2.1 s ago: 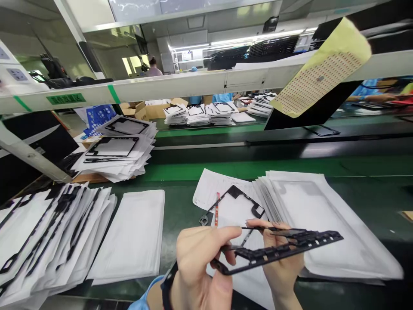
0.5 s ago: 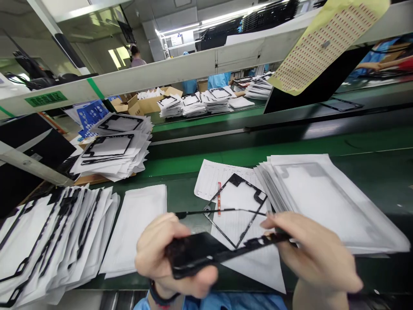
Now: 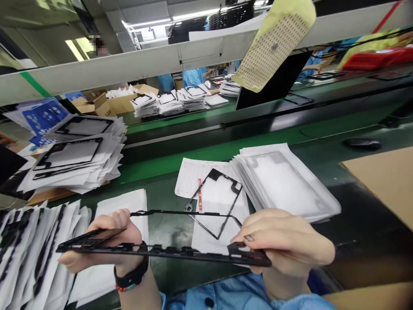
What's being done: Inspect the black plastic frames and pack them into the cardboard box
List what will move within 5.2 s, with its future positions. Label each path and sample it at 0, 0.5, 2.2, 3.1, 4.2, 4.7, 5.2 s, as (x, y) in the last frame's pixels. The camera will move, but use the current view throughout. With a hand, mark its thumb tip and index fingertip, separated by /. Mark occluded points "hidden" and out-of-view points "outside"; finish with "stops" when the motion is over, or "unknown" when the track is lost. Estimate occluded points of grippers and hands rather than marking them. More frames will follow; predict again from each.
black plastic frame: (166, 239) (165, 242) (217, 196) (157, 219) (193, 174) (104, 232) (101, 239)
left hand: (45, 256)/(115, 236) (68, 254)/(116, 233) (153, 208)/(152, 202) (143, 236)/(160, 232) (174, 203)/(170, 188) (84, 251)/(82, 248) (156, 212)/(154, 204)
right hand: (257, 261)/(247, 244) (247, 279)/(233, 252) unknown

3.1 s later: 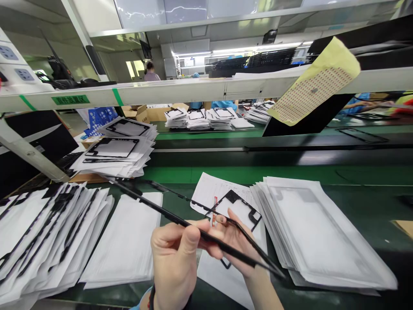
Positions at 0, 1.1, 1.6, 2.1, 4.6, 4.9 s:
black plastic frame: (197, 222) (219, 191) (127, 223) (124, 230) hidden hidden
white foam sleeve: (319, 231) (319, 231) hidden hidden (123, 236) (123, 236)
left hand: (202, 230)/(209, 231) (196, 214)/(192, 199) (107, 236)/(105, 233) (175, 218)/(172, 211) (196, 220)/(206, 196) (222, 244)/(229, 227)
right hand: (229, 209)/(222, 222) (246, 217)/(237, 211) unknown

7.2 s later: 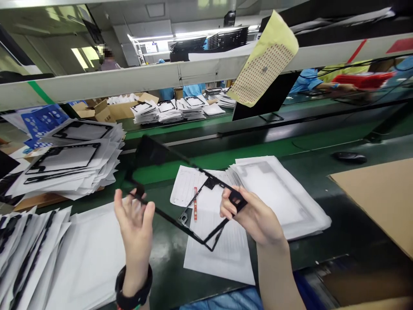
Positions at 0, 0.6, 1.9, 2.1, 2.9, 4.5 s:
black plastic frame: (184, 191) (194, 202) (164, 220) (158, 224) (185, 218) (197, 186)
left hand: (155, 199)/(124, 186) (147, 208)/(139, 215) (178, 229)/(193, 223) (180, 240)/(191, 225) (129, 201)/(135, 204) (172, 208)/(173, 195)
right hand: (236, 184)/(226, 196) (266, 208)/(238, 194) (217, 209)/(214, 220) (223, 209)/(221, 224) (237, 231)/(233, 245) (222, 203)/(223, 215)

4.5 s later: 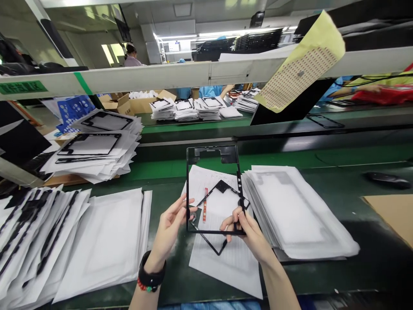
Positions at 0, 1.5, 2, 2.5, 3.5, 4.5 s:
black plastic frame: (214, 189) (85, 239) (85, 239) hidden hidden hidden
black plastic frame: hidden (211, 217) (188, 205) (226, 225) (251, 233) (208, 227)
white foam sleeve: (298, 211) (200, 218) (177, 210) (101, 243) stops
left hand: (187, 208)/(187, 194) (191, 224)/(196, 212) (155, 222)/(161, 220) (109, 220)/(99, 211) (189, 238)/(199, 208) (146, 231)/(161, 222)

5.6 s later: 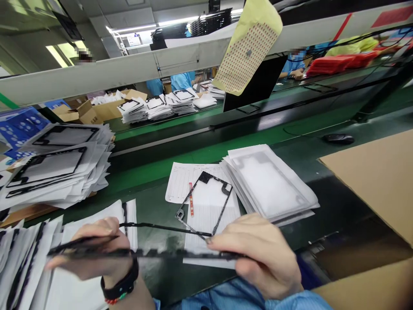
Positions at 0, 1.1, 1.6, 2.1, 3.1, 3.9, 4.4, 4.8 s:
black plastic frame: (148, 243) (187, 194) (204, 196) (205, 195) (164, 211) (165, 209) (133, 222) (149, 217)
right hand: (228, 257)/(210, 242) (244, 192)/(227, 178) (262, 216)/(244, 184) (262, 226)/(250, 184) (217, 185)/(199, 173) (229, 176)/(204, 170) (185, 180)/(170, 188) (210, 195)/(195, 185)

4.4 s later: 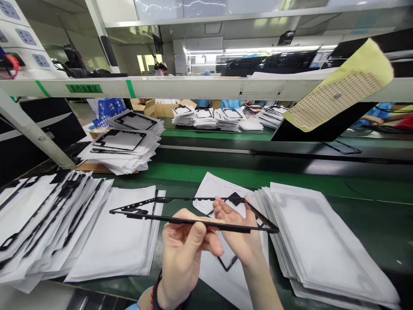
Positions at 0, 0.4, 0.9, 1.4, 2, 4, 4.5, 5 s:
black plastic frame: (197, 214) (213, 217) (217, 197) (224, 196) (222, 200) hidden hidden hidden
black plastic frame: hidden hidden hidden hidden hidden (226, 222) (252, 234) (266, 252)
white foam sleeve: (323, 237) (323, 237) (323, 237) (323, 237) (323, 237) (224, 218) (167, 220) (133, 223)
left hand: (204, 222)/(205, 229) (177, 209)/(181, 216) (180, 211)/(188, 209) (199, 221)/(198, 208) (198, 230)/(198, 223) unknown
right hand: (242, 198)/(221, 198) (274, 223)/(251, 206) (272, 233)/(255, 211) (246, 241)/(238, 236) (244, 244)/(236, 235) (253, 241)/(247, 225) (281, 228)/(269, 232) (318, 253)/(291, 262)

